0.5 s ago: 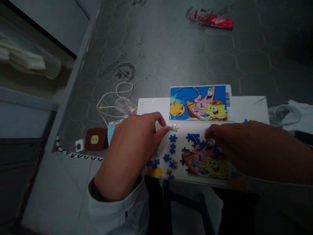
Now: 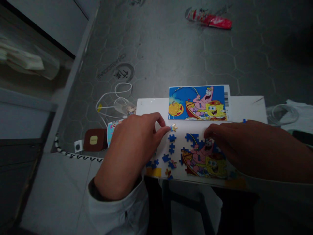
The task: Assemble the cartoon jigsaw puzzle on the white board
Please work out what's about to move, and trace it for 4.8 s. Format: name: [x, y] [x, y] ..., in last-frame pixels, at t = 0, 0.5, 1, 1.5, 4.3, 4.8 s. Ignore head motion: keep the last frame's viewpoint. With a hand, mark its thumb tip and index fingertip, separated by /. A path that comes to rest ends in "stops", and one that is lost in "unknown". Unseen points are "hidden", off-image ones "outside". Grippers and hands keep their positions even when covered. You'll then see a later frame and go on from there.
left hand: [165, 128]/[162, 129] [164, 128]/[161, 129] [150, 134]/[152, 130] [147, 131]/[149, 131] [150, 139]/[148, 137] [161, 143]/[158, 142]

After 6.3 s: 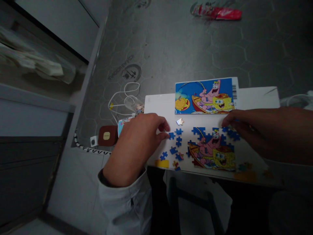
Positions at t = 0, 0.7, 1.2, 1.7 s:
small blue jigsaw piece: [171, 136] hidden hidden [208, 133]
left hand: [164, 134]/[166, 133] [167, 137]/[172, 139] [203, 127]/[207, 130] [202, 127]/[205, 129]
right hand: [228, 127]/[226, 126] [226, 126]/[226, 129] [224, 133]/[222, 130] [219, 132]/[217, 129]

